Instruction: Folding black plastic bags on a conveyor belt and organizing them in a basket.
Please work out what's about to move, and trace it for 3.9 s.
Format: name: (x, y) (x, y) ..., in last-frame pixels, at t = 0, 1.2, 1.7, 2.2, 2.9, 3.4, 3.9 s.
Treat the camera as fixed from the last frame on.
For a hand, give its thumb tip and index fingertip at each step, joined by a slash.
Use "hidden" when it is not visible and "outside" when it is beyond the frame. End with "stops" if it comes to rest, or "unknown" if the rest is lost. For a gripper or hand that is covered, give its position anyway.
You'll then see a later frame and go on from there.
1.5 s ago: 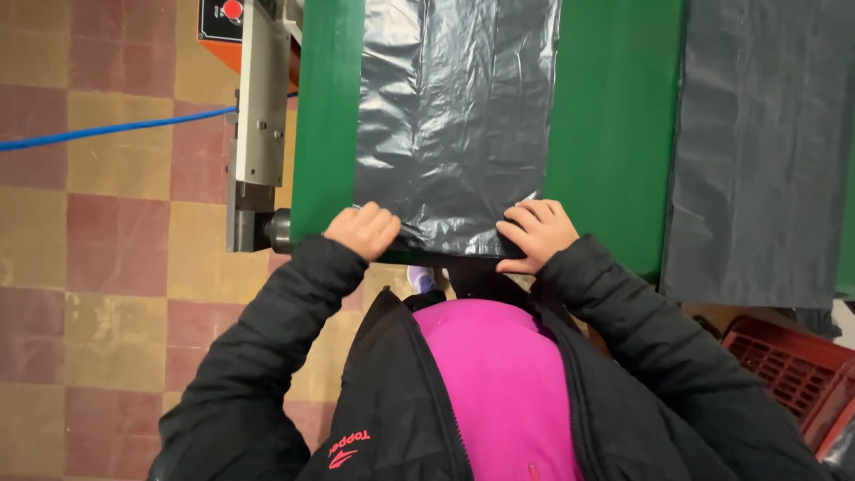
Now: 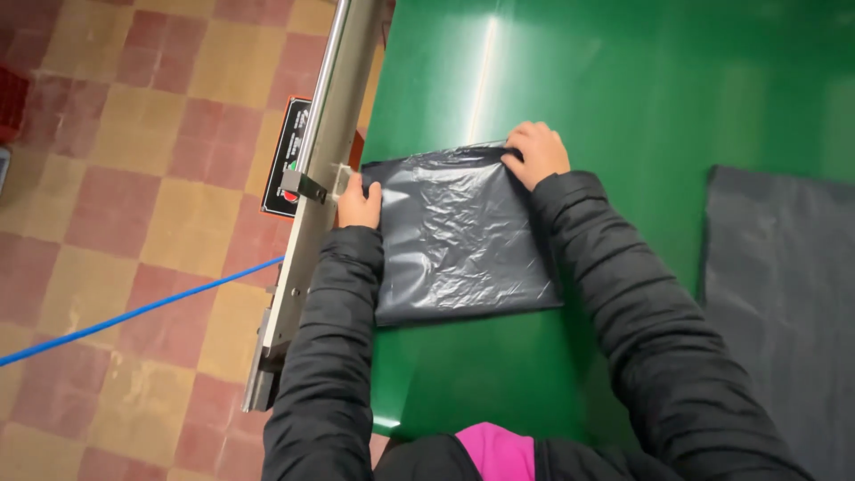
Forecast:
black plastic bag: (461, 234) (479, 290) (524, 267) (516, 258) (514, 304) stops
black plastic bag: (788, 307) (788, 307) (788, 307) (788, 307) (750, 315) (708, 305) (684, 282)
left hand: (379, 183)/(366, 176) (414, 336)/(411, 329) (495, 247)/(483, 250) (485, 232)/(468, 232) outside (776, 287)/(765, 277) (718, 195)/(698, 173)
right hand: (503, 161)/(508, 151) (498, 350)/(485, 327) (553, 275)/(548, 278) (539, 292)/(553, 288) outside/(687, 475) outside (831, 229)/(851, 200)

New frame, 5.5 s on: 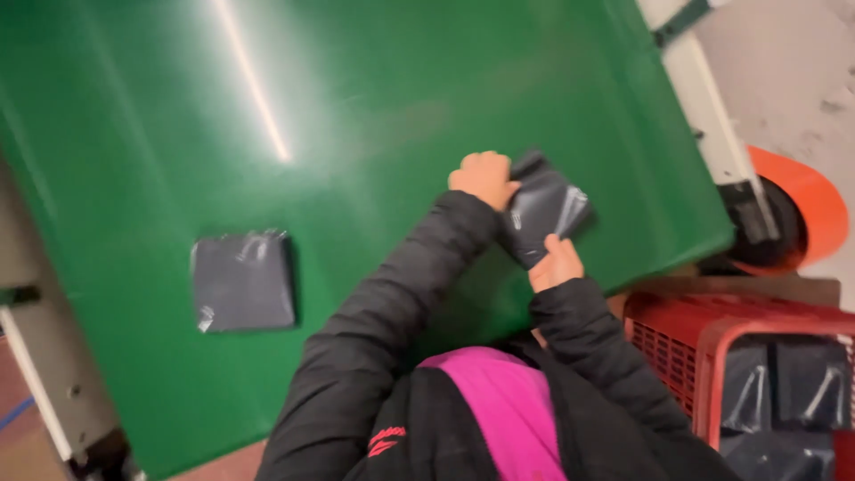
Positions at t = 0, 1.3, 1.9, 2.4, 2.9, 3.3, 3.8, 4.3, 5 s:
black plastic bag: (244, 281) (423, 322) (666, 305) hidden hidden hidden hidden hidden hidden
black plastic bag: (544, 210) (433, 327) (683, 322) hidden hidden hidden hidden hidden hidden
black plastic bag: hidden hidden (149, 175) (151, 249) (145, 307) (230, 221) (208, 230) (159, 250) (225, 272)
left hand: (519, 182)/(503, 168) (404, 325)/(405, 316) (361, 338)/(354, 327) (251, 358)/(223, 332) (142, 388)/(137, 376) (135, 164)/(128, 161) (145, 185)/(114, 169) (90, 239)/(161, 220) (242, 311)/(245, 300)
right hand: (555, 238)/(551, 237) (452, 321)/(455, 286) (653, 357)/(660, 371) (318, 392)/(288, 349) (325, 332)/(318, 320) (286, 140)/(291, 131) (275, 152)/(276, 137) (272, 256)/(256, 256) (278, 321)/(252, 308)

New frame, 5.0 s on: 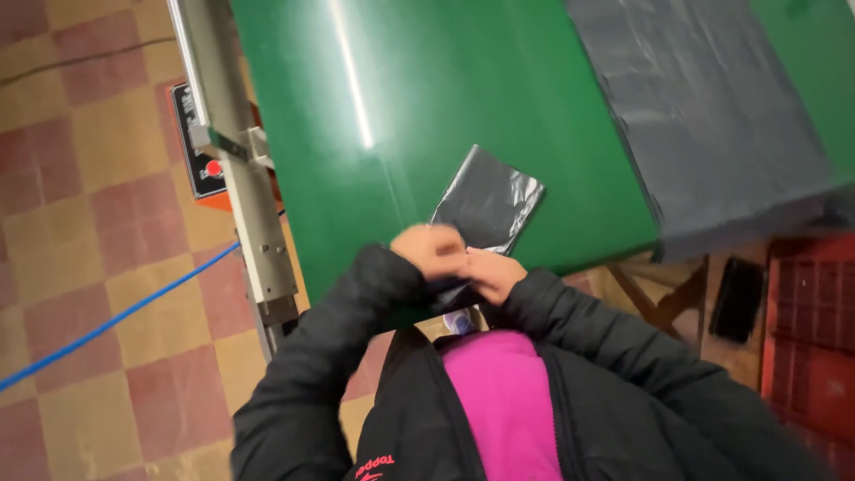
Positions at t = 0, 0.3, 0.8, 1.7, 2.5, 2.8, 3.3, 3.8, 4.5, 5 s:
black plastic bag: (484, 214) (493, 211) (516, 193) (516, 193) (516, 193) (516, 193) (516, 193) (516, 193) (552, 211) (540, 191)
black plastic bag: (701, 114) (701, 114) (701, 114) (652, 103) (662, 103) (687, 92) (687, 137) (713, 131) (559, 208) (544, 193)
left hand: (456, 267)/(458, 256) (455, 203)/(443, 205) (649, 246)/(671, 222) (598, 50)/(587, 47) (559, 82)/(593, 89) (642, 113)/(620, 83) (683, 113)/(671, 139) (712, 98)/(691, 94) (545, 201)/(526, 195) (524, 173)/(496, 165)
right hand: (475, 282)/(455, 268) (513, 229)/(505, 222) (665, 291)/(664, 262) (734, 43)/(750, 25) (760, 77)/(758, 65) (765, 102)/(759, 92) (689, 185)/(677, 166) (734, 149)/(729, 147) (585, 212)/(572, 170) (558, 191)/(575, 157)

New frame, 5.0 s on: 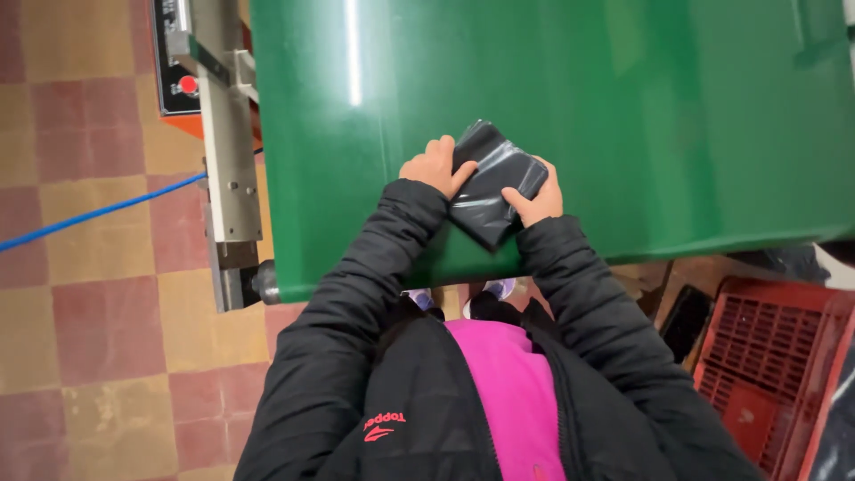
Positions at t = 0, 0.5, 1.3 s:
black plastic bag: (490, 184) (520, 207) outside
black plastic bag: (496, 187) (525, 212) outside
left hand: (474, 163)/(448, 148) (518, 206)/(526, 184) (555, 269)/(559, 264)
right hand: (505, 188)/(530, 156) (536, 214)/(554, 172) outside

